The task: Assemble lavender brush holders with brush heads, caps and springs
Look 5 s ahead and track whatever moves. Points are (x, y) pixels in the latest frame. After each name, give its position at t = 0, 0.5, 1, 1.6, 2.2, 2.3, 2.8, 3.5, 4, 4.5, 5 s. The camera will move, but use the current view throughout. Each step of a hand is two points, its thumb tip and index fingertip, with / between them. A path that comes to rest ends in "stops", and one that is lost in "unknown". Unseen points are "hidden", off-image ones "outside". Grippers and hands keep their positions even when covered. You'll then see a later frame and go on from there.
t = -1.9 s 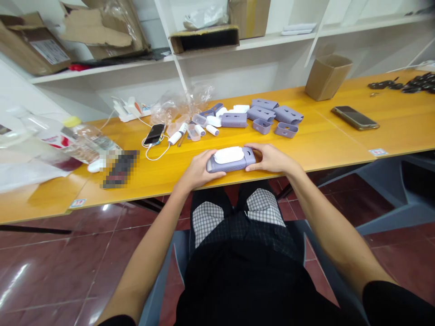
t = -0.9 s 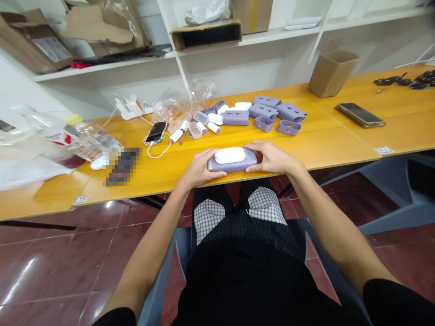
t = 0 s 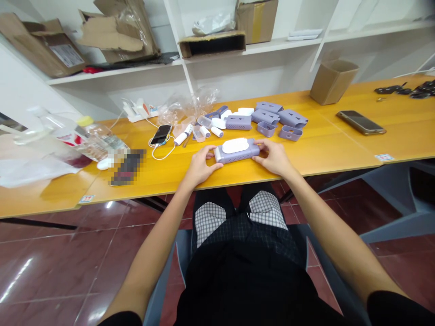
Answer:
clear plastic bag: hidden hidden hidden hidden hidden hidden hidden hidden hidden (178, 110) (187, 123)
left hand: (221, 165)/(218, 149) (214, 160)/(213, 144) (208, 159)/(206, 150) (209, 160)/(208, 149) (209, 160)/(206, 149) (209, 159)/(206, 149) (209, 159)/(207, 149) (209, 160)/(212, 148) (198, 140)/(197, 127) (197, 99)/(194, 97) (174, 121)/(172, 122)

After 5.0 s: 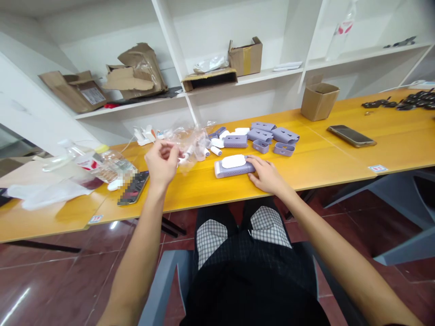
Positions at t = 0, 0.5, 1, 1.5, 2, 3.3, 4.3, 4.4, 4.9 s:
lavender brush holder with white oval top: (235, 166) (231, 165) (231, 165) (231, 165) (233, 166) (249, 156) (250, 163) (249, 163) (237, 171)
clear plastic bag: (188, 148) (213, 165) (218, 166) (218, 172) (205, 167) (215, 166) (218, 169) (217, 169) (201, 169)
left hand: (177, 147)/(176, 148) (225, 188)/(226, 189) (226, 198)/(230, 177) (210, 184)/(210, 158) (194, 170)/(197, 157) (203, 174)/(199, 160) (207, 174)/(203, 158) (210, 176)/(210, 163) (220, 180)/(222, 171)
right hand: (250, 174)/(244, 161) (234, 185)/(230, 160) (231, 174)/(231, 171) (230, 179)/(230, 170) (242, 176)/(241, 158) (254, 168)/(259, 154) (260, 172)/(261, 156) (258, 173)/(258, 157) (246, 182)/(245, 165)

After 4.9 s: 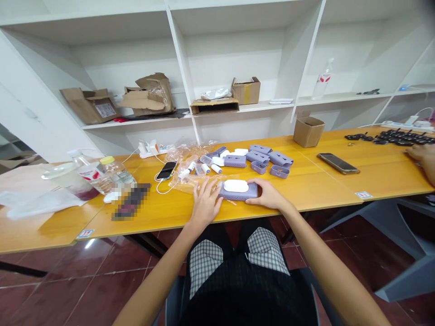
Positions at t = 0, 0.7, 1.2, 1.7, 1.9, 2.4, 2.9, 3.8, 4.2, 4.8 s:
lavender brush holder with white oval top: (239, 189) (232, 191) (228, 191) (227, 194) (228, 188) (230, 192) (228, 195) (214, 194) (218, 197) (225, 200)
clear plastic bag: (204, 185) (197, 183) (197, 182) (196, 181) (200, 182) (199, 194) (204, 195) (216, 197) (222, 200) (235, 202)
left hand: (221, 197)/(224, 188) (215, 191)/(215, 185) (217, 190)/(216, 185) (221, 192)/(221, 186) (221, 197)/(219, 182) (224, 201)/(224, 181) (231, 203)/(231, 184) (242, 209)/(252, 204) (246, 213)/(256, 211) (235, 213)/(236, 190)
right hand: (246, 201)/(246, 184) (238, 204)/(239, 188) (231, 202)/(235, 187) (229, 205)/(233, 191) (232, 198)/(238, 185) (232, 201)/(239, 187) (232, 198)/(233, 186) (239, 203)/(235, 194) (240, 205)/(236, 201) (245, 196)/(244, 191)

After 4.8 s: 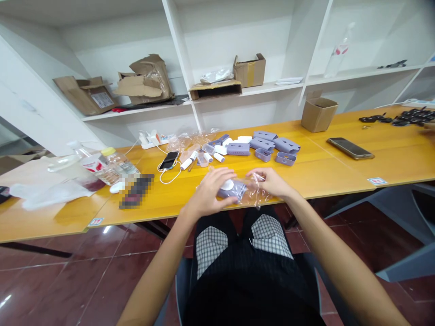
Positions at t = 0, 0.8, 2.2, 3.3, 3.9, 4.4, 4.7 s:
lavender brush holder with white oval top: (227, 188) (230, 194) (232, 206) (230, 209) (232, 205) (231, 210) (234, 207)
clear plastic bag: (238, 191) (231, 191) (230, 199) (228, 200) (230, 197) (229, 203) (231, 199)
left hand: (237, 201)/(239, 178) (225, 183)/(225, 179) (225, 179)/(219, 179) (226, 180)/(218, 181) (223, 177)/(215, 179) stops
right hand: (248, 185)/(247, 179) (248, 177)/(252, 166) (241, 175)/(243, 177) (241, 184)/(240, 178) (244, 174)/(250, 171) (240, 181)/(242, 180) (244, 176)/(246, 173)

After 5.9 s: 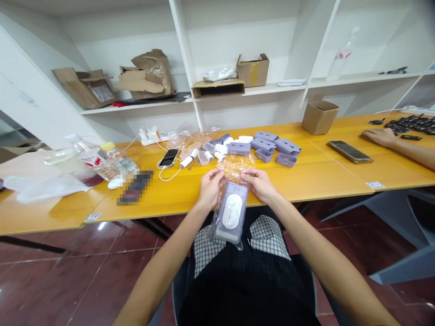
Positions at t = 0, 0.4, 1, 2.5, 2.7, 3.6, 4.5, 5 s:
lavender brush holder with white oval top: (232, 213) (233, 178) (232, 178) (234, 180) (233, 181) (233, 180) (236, 177) (235, 176)
clear plastic bag: (232, 203) (232, 176) (232, 175) (232, 179) (232, 179) (233, 180) (235, 177) (235, 175)
left hand: (227, 171)/(223, 171) (231, 158)/(226, 155) (227, 152)/(223, 150) (230, 158)/(226, 152) (230, 159)/(227, 154) (232, 161)/(227, 150) (226, 158)/(222, 151) (220, 182)/(220, 173)
right hand: (240, 175)/(243, 174) (237, 158)/(240, 155) (241, 153)/(244, 151) (239, 160)/(243, 153) (238, 162)/(242, 155) (237, 162)/(241, 157) (246, 156)/(250, 153) (252, 181)/(253, 170)

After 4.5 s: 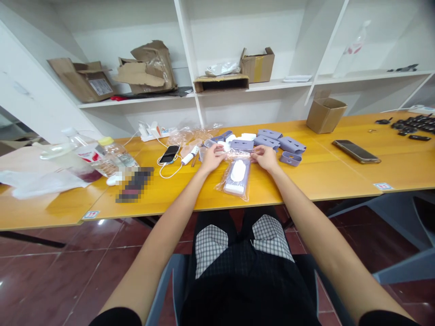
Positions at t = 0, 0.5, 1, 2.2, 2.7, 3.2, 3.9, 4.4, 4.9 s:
lavender brush holder with white oval top: (238, 175) (237, 174) (237, 174) (214, 178) (221, 182) (206, 177) (228, 154) (245, 113) (248, 124)
clear plastic bag: (237, 175) (237, 173) (237, 173) (216, 177) (222, 179) (211, 175) (230, 153) (251, 111) (252, 123)
left hand: (227, 155)/(224, 148) (221, 180)/(222, 171) (221, 179)/(219, 169) (218, 191)/(217, 165) (213, 198)/(223, 171) (197, 192)/(206, 167) (216, 165)/(230, 147) (238, 122)/(243, 110) (241, 130)/(247, 120)
right hand: (248, 154)/(252, 150) (254, 179)/(255, 168) (254, 179)/(258, 168) (225, 207)/(218, 201) (243, 185)/(239, 174) (244, 181)/(244, 163) (251, 177)/(247, 156) (248, 182)/(245, 168) (248, 183)/(245, 171)

